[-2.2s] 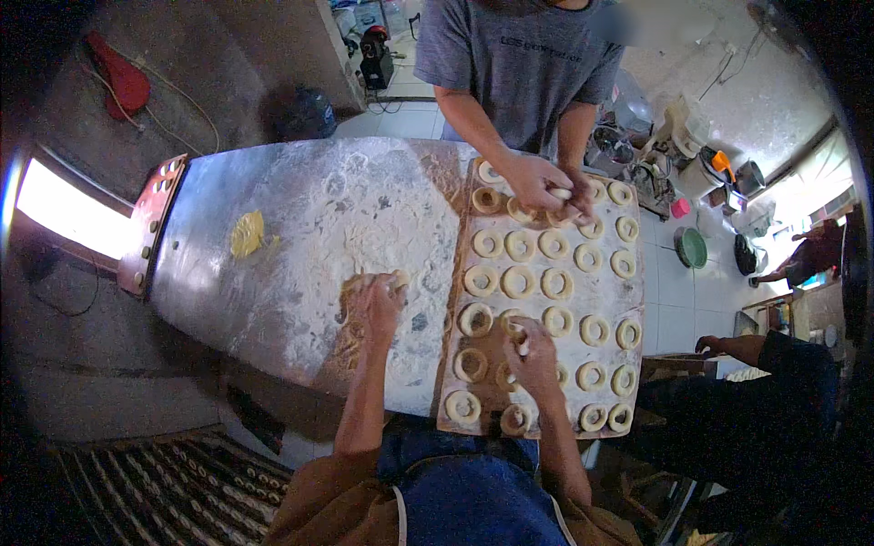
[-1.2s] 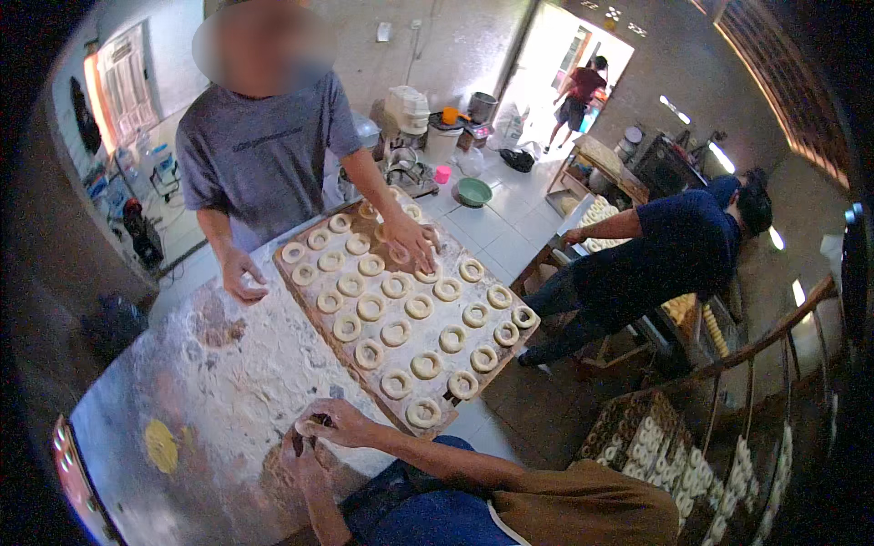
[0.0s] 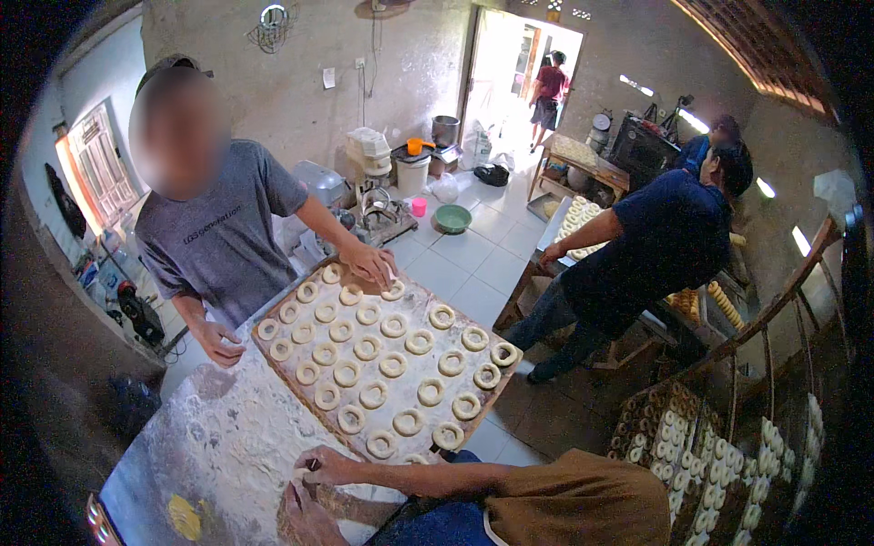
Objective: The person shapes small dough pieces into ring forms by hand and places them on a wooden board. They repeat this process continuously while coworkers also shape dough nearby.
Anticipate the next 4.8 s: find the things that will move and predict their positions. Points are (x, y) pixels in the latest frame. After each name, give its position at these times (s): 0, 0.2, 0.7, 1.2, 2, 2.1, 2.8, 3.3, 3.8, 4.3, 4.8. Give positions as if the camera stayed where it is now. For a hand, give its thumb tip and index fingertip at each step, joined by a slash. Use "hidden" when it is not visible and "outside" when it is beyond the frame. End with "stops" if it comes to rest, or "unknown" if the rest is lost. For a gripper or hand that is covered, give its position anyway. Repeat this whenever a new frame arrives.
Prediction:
dough piece shaped into a ring: (306, 471) (314, 464) (309, 469) (310, 467) (353, 449) (352, 441) (413, 351) (426, 313) (420, 300) stops
left hand: (319, 481)/(299, 470) (324, 472)/(305, 461) (321, 484)/(300, 470) (311, 470)/(307, 461) (322, 448)/(335, 440) (329, 435)/(341, 427) (386, 332)/(391, 342) (400, 306)/(409, 322) (411, 300)/(395, 302) (355, 415)/(344, 415) (368, 453)/(367, 446)
right hand: (304, 476)/(298, 465) (314, 469)/(309, 453) (312, 467)/(300, 457) (307, 465)/(323, 467) (348, 458)/(366, 458) (357, 446)/(369, 447) (411, 352)/(420, 361) (423, 312)/(426, 318) (464, 308)/(465, 296) (495, 335)/(497, 345) (493, 316)/(484, 319)

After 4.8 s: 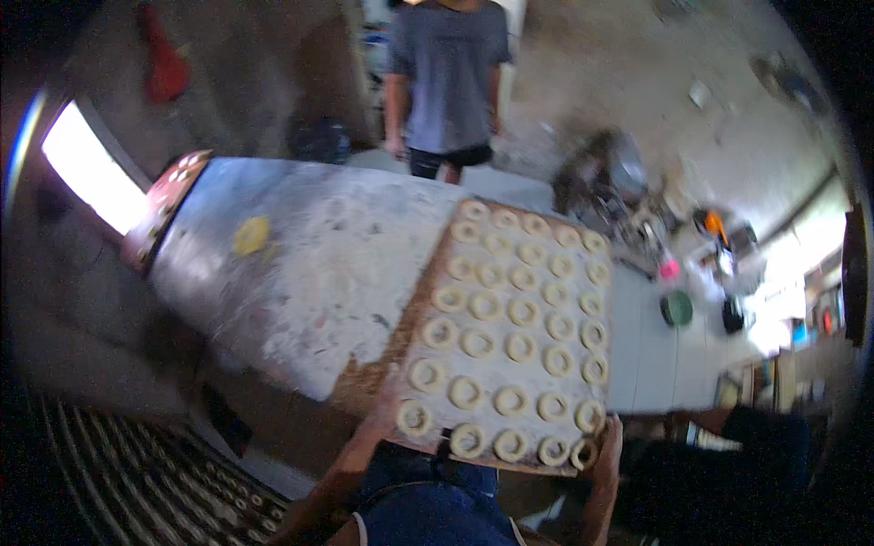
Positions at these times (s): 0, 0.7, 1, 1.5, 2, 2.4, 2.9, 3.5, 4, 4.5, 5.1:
wooden board of dough rings: (512, 334) (332, 364) (205, 362) (207, 403) (205, 408) (203, 415) (197, 407) (198, 411) (184, 426) (185, 442) hidden
left hand: (410, 375)/(417, 370) (222, 518)/(218, 494) (197, 504)/(195, 492) (231, 487)/(238, 485) (241, 465)/(247, 465) (236, 451)/(246, 451) (224, 423)/(233, 420) (212, 421)/(219, 419) (228, 447)/(236, 446) (233, 460)/(241, 459) (207, 459)/(214, 462)
right hand: (609, 424)/(602, 415) (479, 474)/(462, 440) (357, 383)/(339, 374) (233, 368)/(236, 369) (186, 347)/(192, 351) (175, 350)/(181, 355) (172, 354)/(178, 357) (179, 378)/(185, 380) (174, 421)/(180, 422) (175, 443)/(179, 442) (229, 374)/(235, 368)

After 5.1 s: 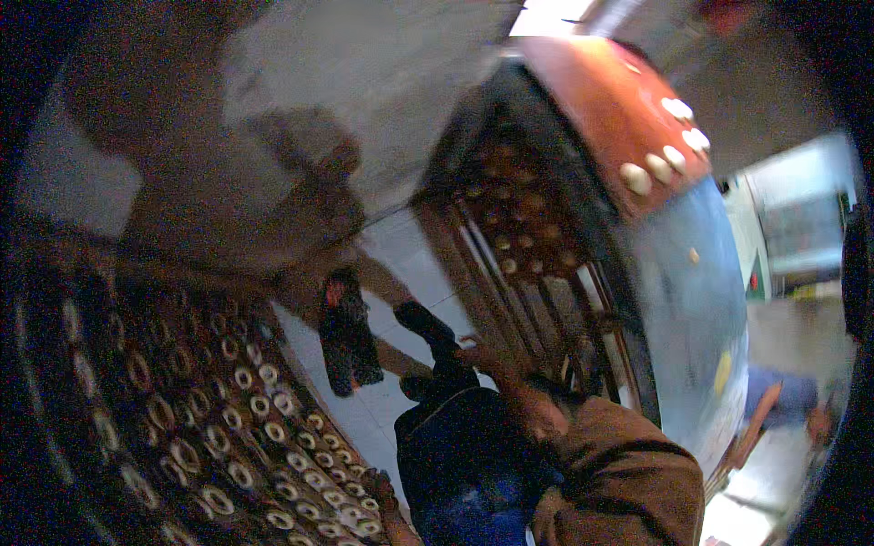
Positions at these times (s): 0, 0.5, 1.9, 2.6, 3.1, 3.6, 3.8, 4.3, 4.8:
flat dough disc: hidden hidden (683, 499) (683, 499) (691, 485) (700, 471) stops
flat dough disc: hidden hidden (684, 509) (683, 506) (686, 493) (689, 480) stops
flat dough disc: hidden hidden (699, 487) (699, 487) (699, 487) (709, 454) (708, 456) (703, 462) (703, 462)
flat dough disc: hidden hidden (699, 493) (699, 493) (700, 493) (709, 466) (712, 454) stops
flat dough disc: hidden hidden (701, 501) (701, 501) (701, 501) (701, 501) (701, 501) (701, 498) (708, 434)
flat dough disc: hidden hidden (702, 507) (702, 507) (702, 507) (702, 507) (702, 507) (702, 504) (706, 490)
left hand: (379, 464)/(382, 463) (545, 368)/(534, 359) (683, 498)/(687, 491) (682, 505)/(684, 496) (687, 473)/(690, 468) (700, 454)/(702, 451) (704, 458)/(711, 452) (694, 501)/(697, 494) (708, 428)/(716, 417)
right hand: (468, 355)/(474, 348) (521, 477)/(525, 478) (668, 505)/(671, 502) (681, 507)/(684, 503) (695, 489)/(701, 484) (685, 484)/(688, 478) (687, 487)/(694, 483) (694, 503)/(698, 501) (701, 443)/(711, 442)

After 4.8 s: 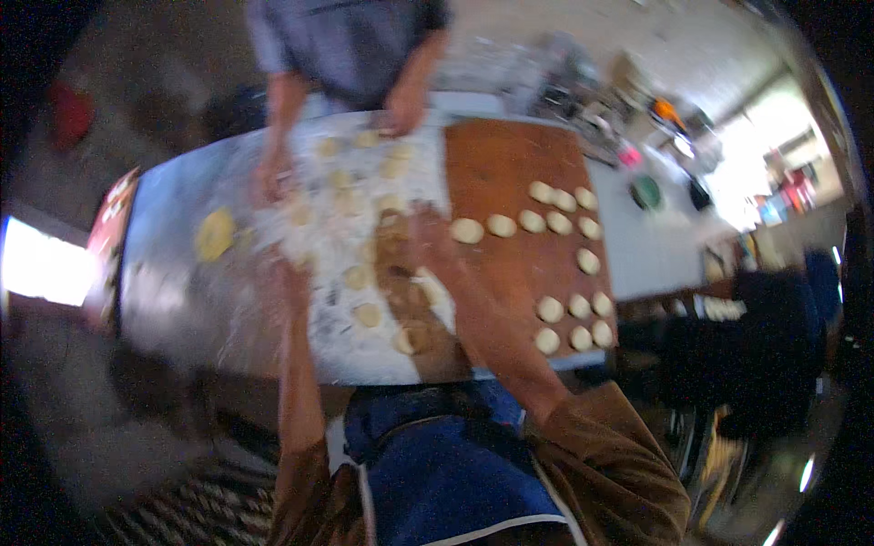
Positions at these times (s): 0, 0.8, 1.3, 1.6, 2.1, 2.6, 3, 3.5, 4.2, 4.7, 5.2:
flat dough disc: (500, 248) (391, 242) (391, 242) (391, 242) (391, 242) (391, 242) (391, 242) (391, 242) hidden hidden hidden
flat dough disc: (546, 340) (486, 333) (329, 323) stops
flat dough disc: (580, 339) (561, 330) (394, 289) (394, 289) (394, 289) (394, 289) (394, 289) hidden hidden hidden hidden
flat dough disc: (549, 310) (549, 310) (549, 310) (549, 310) (453, 299) (316, 290) (309, 291) (309, 291) hidden hidden hidden
flat dough disc: (602, 334) (602, 334) (602, 334) (593, 326) (567, 331) (469, 295) (385, 264) hidden hidden hidden hidden
flat dough disc: (579, 306) (579, 306) (579, 306) (579, 306) (579, 306) (579, 306) (577, 299) (395, 281) hidden hidden hidden
flat dough disc: (601, 303) (601, 303) (601, 303) (601, 303) (601, 303) (601, 303) (599, 295) (485, 277) hidden hidden hidden
flat dough disc: (467, 229) (467, 229) (467, 229) (467, 229) (467, 229) (467, 229) (467, 229) (467, 229) (467, 229) (457, 231) (303, 282)
flat dough disc: (589, 261) (589, 261) (589, 261) (589, 261) (589, 261) (589, 261) (589, 261) (589, 261) (589, 261) (571, 255) (497, 226)
left hand: (302, 255)/(284, 242) (489, 340)/(491, 331) (330, 321)/(324, 308) (530, 317)/(530, 296) (452, 311)/(450, 296) (324, 287)/(310, 276) (572, 303)/(572, 293) (405, 282)/(399, 270) (416, 282)/(409, 269) (457, 232)/(446, 219) (316, 274)/(310, 268)
right hand: (394, 232)/(404, 212) (547, 337)/(552, 328) (418, 284)/(414, 261) (588, 321)/(592, 317) (556, 332)/(560, 323) (405, 260)/(413, 238) (594, 299)/(601, 285) (477, 283)/(476, 273) (507, 267)/(514, 257) (557, 263)/(567, 251) (499, 222)/(501, 224)

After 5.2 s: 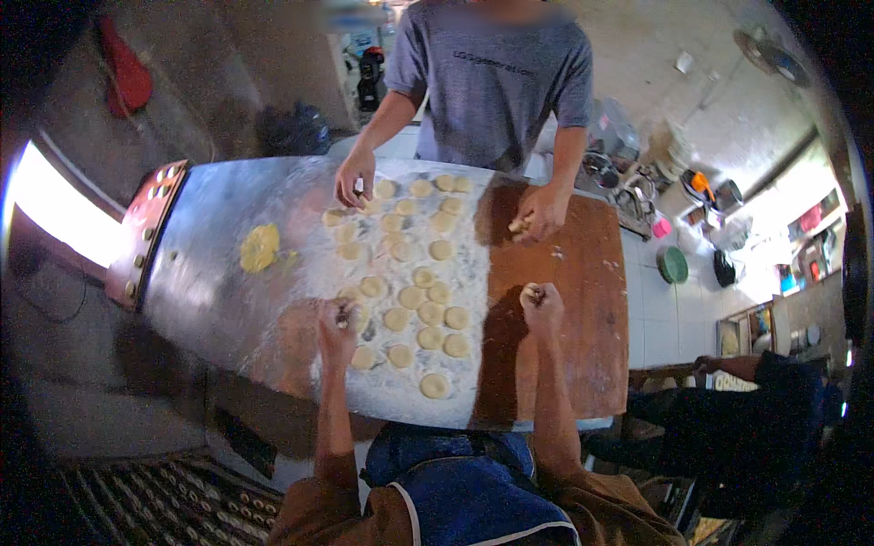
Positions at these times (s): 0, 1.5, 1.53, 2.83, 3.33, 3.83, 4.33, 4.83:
left hand: (357, 309)/(352, 302) (526, 416)/(541, 382) (528, 409)/(541, 378) (531, 419)/(509, 393) (550, 409)/(516, 390) (556, 386)/(535, 380) (565, 353)/(547, 361) (604, 233)/(592, 239)
right hand: (534, 288)/(535, 290) (567, 460)/(547, 443) (564, 463)/(550, 449) (640, 426)/(631, 429) (666, 383)/(659, 385) (685, 300)/(703, 302) (750, 302)/(751, 310) (714, 340)/(713, 344)

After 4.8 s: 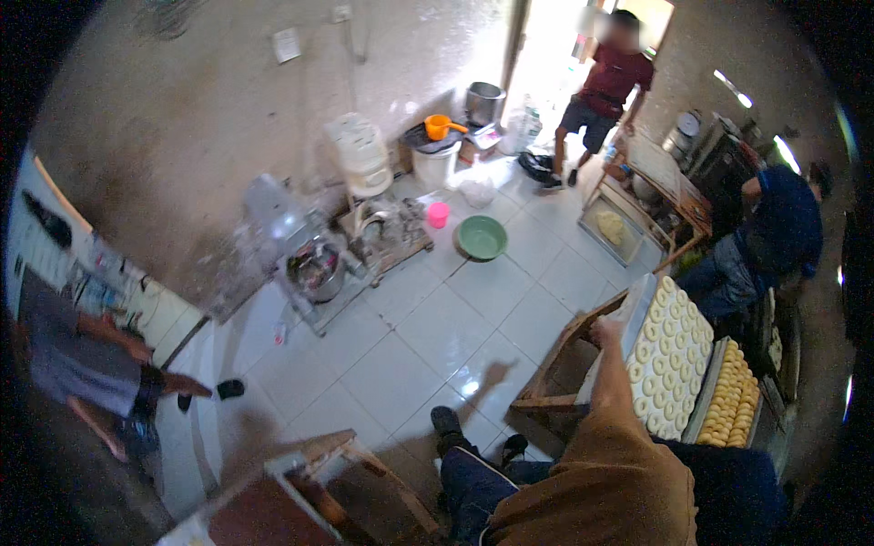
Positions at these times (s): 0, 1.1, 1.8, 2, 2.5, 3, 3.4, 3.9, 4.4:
stack of empty wooden boards: (655, 167) (655, 167) (651, 156) (652, 156) (650, 158) (638, 161) (641, 174) (651, 157) (649, 165)
flour-whitened wooden board: hidden hidden hidden (688, 89) (688, 89) (688, 89) (688, 89) (685, 87) (656, 108)
left hand: (295, 525)/(295, 533) (476, 222)/(468, 226) (619, 159)/(616, 164) (619, 162)/(615, 163) (614, 151)/(610, 156) (605, 147)/(597, 158) (608, 142)/(609, 159) (616, 141)/(614, 153) (617, 162)/(610, 172)
right hand: (596, 314)/(598, 318) (604, 258)/(606, 260) (666, 189)/(675, 193) (665, 185)/(674, 190) (663, 195)/(667, 209) (670, 226)/(661, 227) (675, 231)/(669, 235) (670, 199)/(665, 199) (664, 168)/(660, 172)

